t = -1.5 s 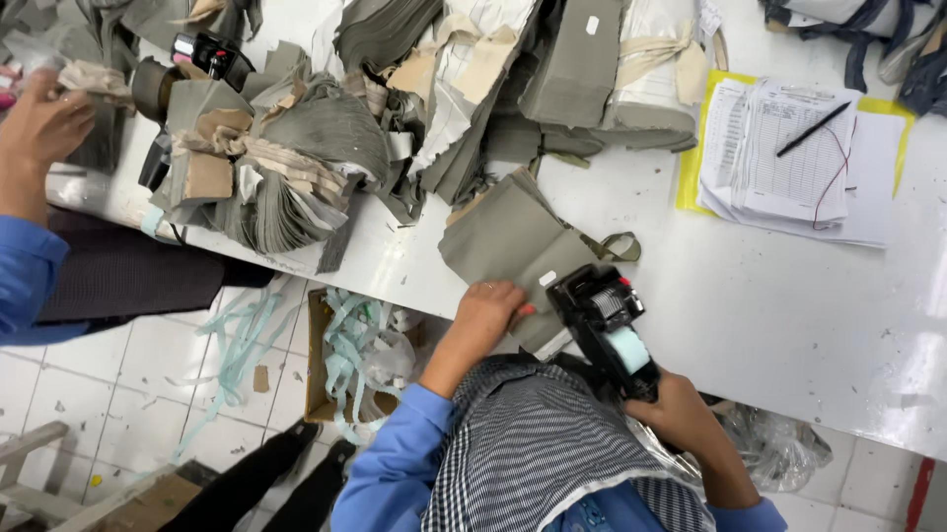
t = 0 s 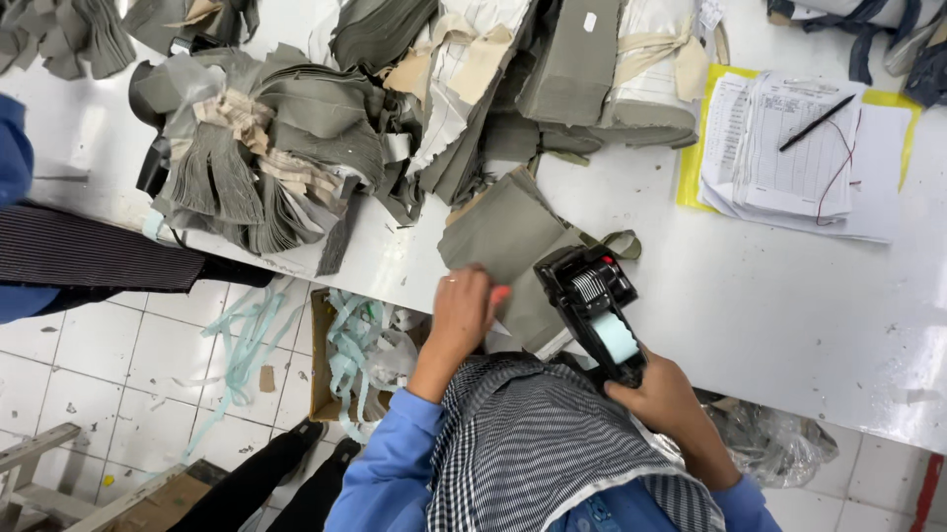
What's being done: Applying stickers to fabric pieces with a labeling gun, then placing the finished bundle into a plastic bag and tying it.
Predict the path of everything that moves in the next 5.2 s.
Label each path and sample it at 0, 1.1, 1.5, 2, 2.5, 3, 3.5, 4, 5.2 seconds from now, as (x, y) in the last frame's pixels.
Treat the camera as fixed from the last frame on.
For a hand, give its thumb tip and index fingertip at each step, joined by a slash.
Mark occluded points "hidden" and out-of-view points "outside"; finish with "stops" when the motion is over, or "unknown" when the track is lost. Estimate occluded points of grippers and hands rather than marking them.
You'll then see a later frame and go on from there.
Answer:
black labeling gun: (595, 312) (613, 319) (614, 328) (604, 316) (592, 318) (582, 319) (589, 333) (608, 335) (583, 330)
left hand: (509, 298)/(487, 295) (520, 296)/(497, 300) (524, 313)/(506, 312) (473, 273)/(458, 280) (507, 294)/(483, 299) (536, 343)/(521, 318) (537, 337)/(521, 323) (533, 320)/(515, 318) (541, 343)/(522, 320)
right hand: (608, 395)/(614, 364) (629, 400)/(646, 394) (628, 411)/(638, 395) (624, 403)/(635, 352) (609, 401)/(615, 353) (600, 402)/(620, 382) (615, 419)/(615, 381) (629, 421)/(635, 402) (609, 414)/(613, 392)

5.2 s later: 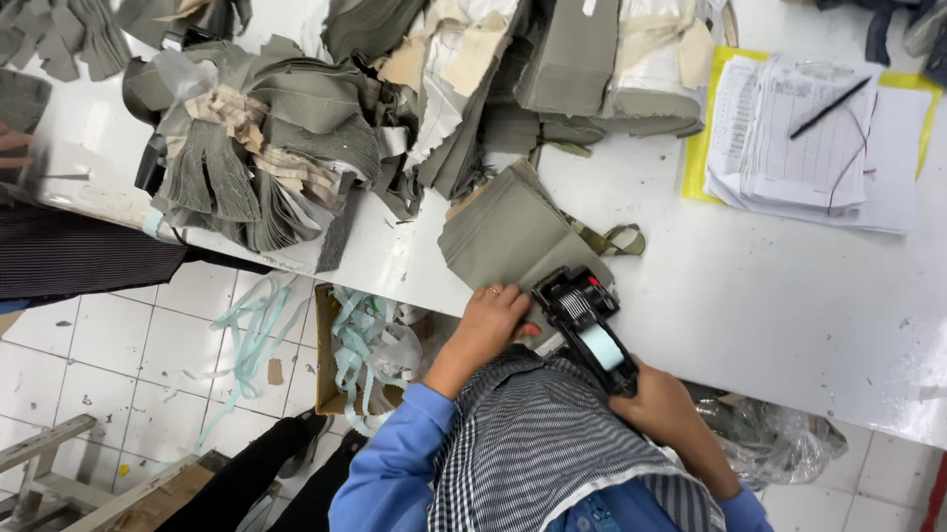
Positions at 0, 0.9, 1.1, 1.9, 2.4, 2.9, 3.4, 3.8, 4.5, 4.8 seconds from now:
black labeling gun: (586, 325) (602, 334) (606, 322) (615, 324) (603, 320) (624, 319) (626, 367) (628, 343) (589, 331) (633, 329)
left hand: (543, 339)/(523, 315) (538, 318)/(519, 319) (484, 280)/(472, 285) (490, 285)/(477, 286) (519, 304)/(495, 295) (480, 283)/(473, 279) (540, 329)/(525, 332) (537, 332)/(522, 333) (542, 327)/(531, 326) (474, 286)/(467, 288)
right hand: (612, 411)/(616, 388) (625, 419)/(627, 385) (622, 405)/(631, 353) (623, 409)/(632, 378) (610, 402)/(628, 352) (619, 400)/(635, 387) (653, 448)/(652, 423) (632, 424)/(645, 420) (602, 408)/(621, 384) (636, 410)/(651, 371)

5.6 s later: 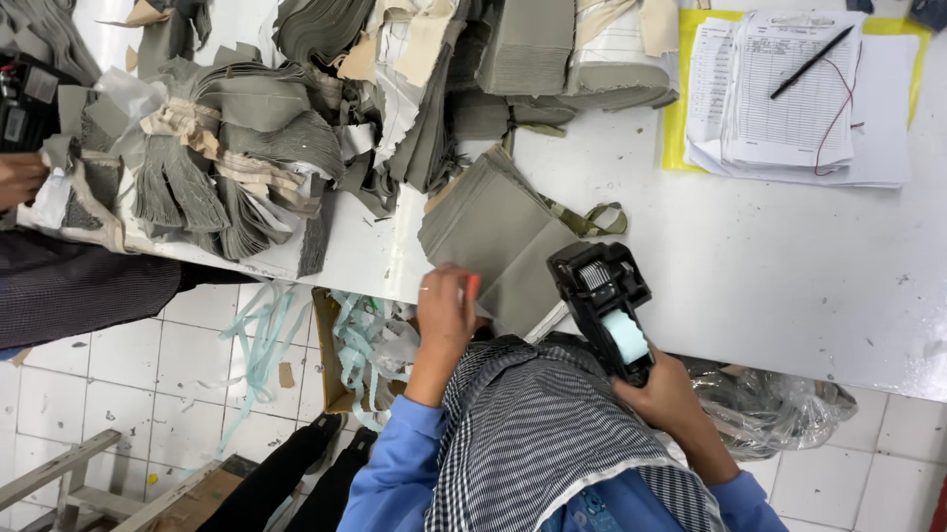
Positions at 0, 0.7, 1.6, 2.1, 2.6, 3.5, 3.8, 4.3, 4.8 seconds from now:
black labeling gun: (604, 309) (620, 308) (733, 275) (750, 245) stops
stack of olive fabric pieces with paper covers: (499, 241) (503, 244) (511, 250) (507, 246) (501, 252) (540, 259) (570, 218) (514, 250) (515, 253)
light blue label backing strip: hidden hidden (704, 335) (718, 321) stops
left hand: (479, 286)/(470, 282) (525, 311)/(516, 314) (516, 300)/(513, 299) (539, 327)/(532, 298) (471, 256)/(456, 240) (503, 281)/(490, 267) (507, 269)/(514, 247) (502, 300)/(496, 251) (525, 288)/(473, 256)
right hand: (604, 384)/(627, 371) (624, 393)/(642, 380) (733, 345)/(755, 345) (607, 309)/(612, 281) (509, 281)/(501, 253) (515, 302)/(526, 261) (560, 256)/(575, 218) (574, 255)/(572, 212) (509, 259)/(561, 224)

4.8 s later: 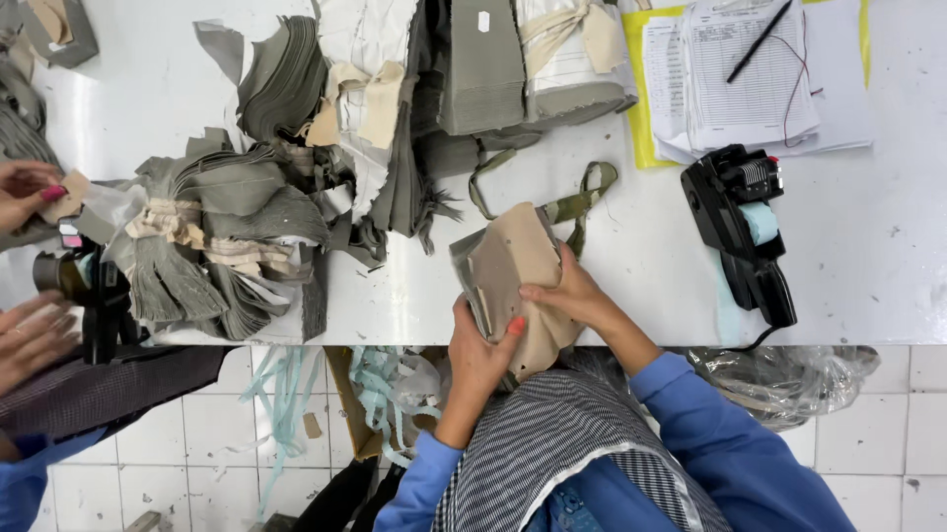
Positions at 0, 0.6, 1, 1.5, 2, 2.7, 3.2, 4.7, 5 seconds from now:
stack of olive fabric pieces with paper covers: (512, 288) (477, 285) (464, 294) (436, 349) (384, 383) (496, 258) (492, 269) (514, 287) (514, 287)
camouflage fabric strip: (574, 204) (574, 204) (574, 204) (572, 220) (698, 169) (581, 236) (577, 237) (485, 283) (528, 281)
left hand: (527, 322)/(472, 297) (526, 320)/(492, 293) (459, 333)/(474, 321) (410, 389)/(445, 362) (75, 329)/(106, 312) (514, 268)/(470, 262) (437, 305)/(434, 304) (510, 308)/(520, 317) (510, 294)/(530, 309)
right hand: (507, 297)/(551, 248) (543, 322)/(516, 272) (486, 370)/(460, 332) (578, 214)/(583, 212) (622, 240)/(615, 213) (501, 280)/(524, 250) (483, 310)/(522, 255) (505, 294)/(480, 284) (548, 280)/(547, 291)

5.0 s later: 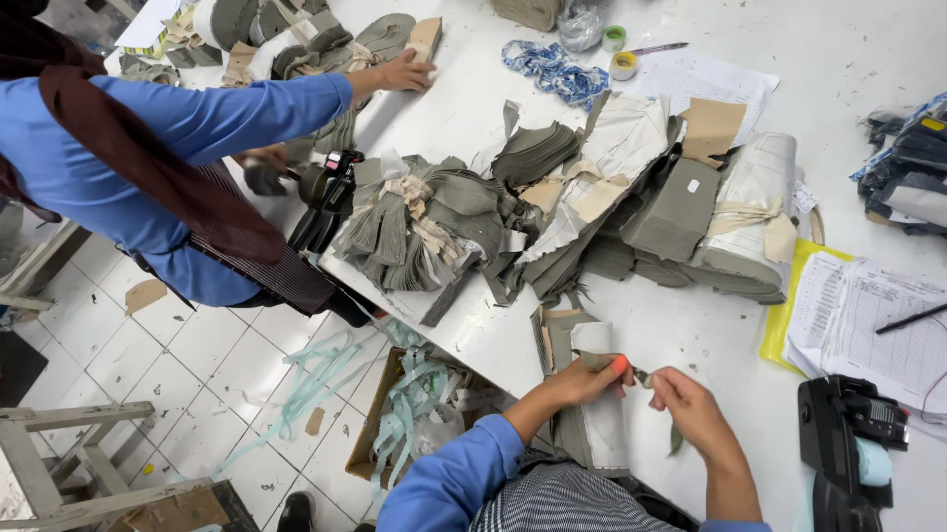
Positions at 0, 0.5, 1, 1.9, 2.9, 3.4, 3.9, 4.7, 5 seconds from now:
stack of olive fabric pieces with paper covers: (582, 390) (582, 390) (582, 390) (582, 390) (582, 390) (582, 390) (582, 390) (612, 386) (661, 308)
camouflage fabric strip: (636, 375) (640, 390) (626, 376) (620, 380) (606, 381) (648, 430) (637, 411) (617, 387) (676, 320)
left hand: (628, 367)/(633, 392) (647, 393)/(642, 396) (640, 383)/(647, 381) (611, 389)/(603, 391) (665, 407)/(670, 402) (665, 403)/(670, 406) (654, 392)/(650, 399) (682, 431)/(639, 386) (721, 350)/(717, 311)
right hand: (652, 386)/(645, 396) (648, 371)/(635, 347) (661, 368)/(648, 372) (655, 374)/(647, 390) (667, 397)/(661, 401) (667, 401)/(648, 371) (666, 391)/(653, 384) (682, 466)/(686, 417) (713, 397)/(720, 365)

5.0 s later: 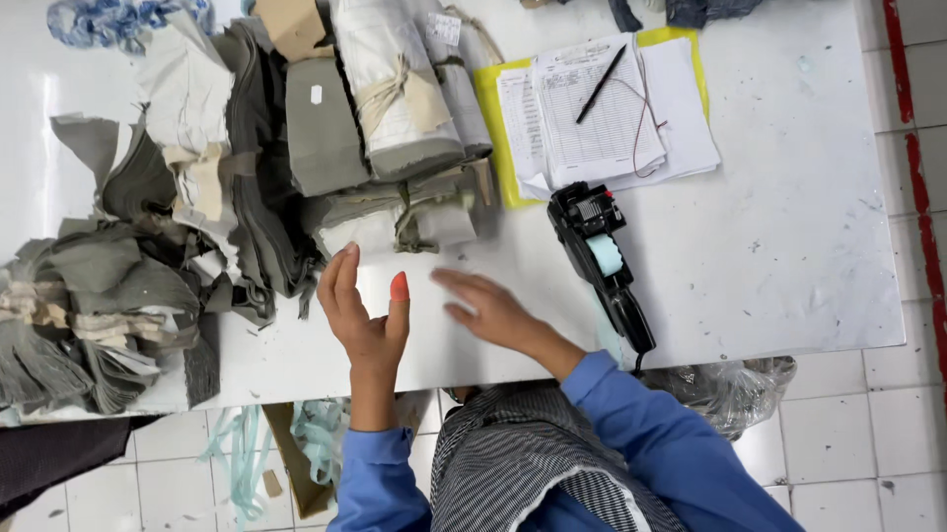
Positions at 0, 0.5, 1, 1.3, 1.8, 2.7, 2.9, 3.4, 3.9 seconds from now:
black labeling gun: (596, 257) (582, 259) (532, 370) (613, 302) (614, 311) hidden hidden hidden hidden
light blue label backing strip: (607, 334) (592, 342) (522, 415) (568, 396) (549, 417) (533, 382) (535, 390) (325, 529) outside
left hand: (401, 284)/(358, 259) (400, 432)/(368, 416) (511, 466)/(513, 437) (513, 491)/(515, 494) (477, 531)/(476, 521) outside outside outside outside
right hand: (447, 312)/(435, 278) (566, 329)/(601, 278) (534, 432)/(546, 383) (610, 363)/(616, 333) (604, 340)/(597, 324) (627, 261)/(630, 260) (632, 250)/(635, 253) outside/(325, 509) (435, 401)/(437, 390)

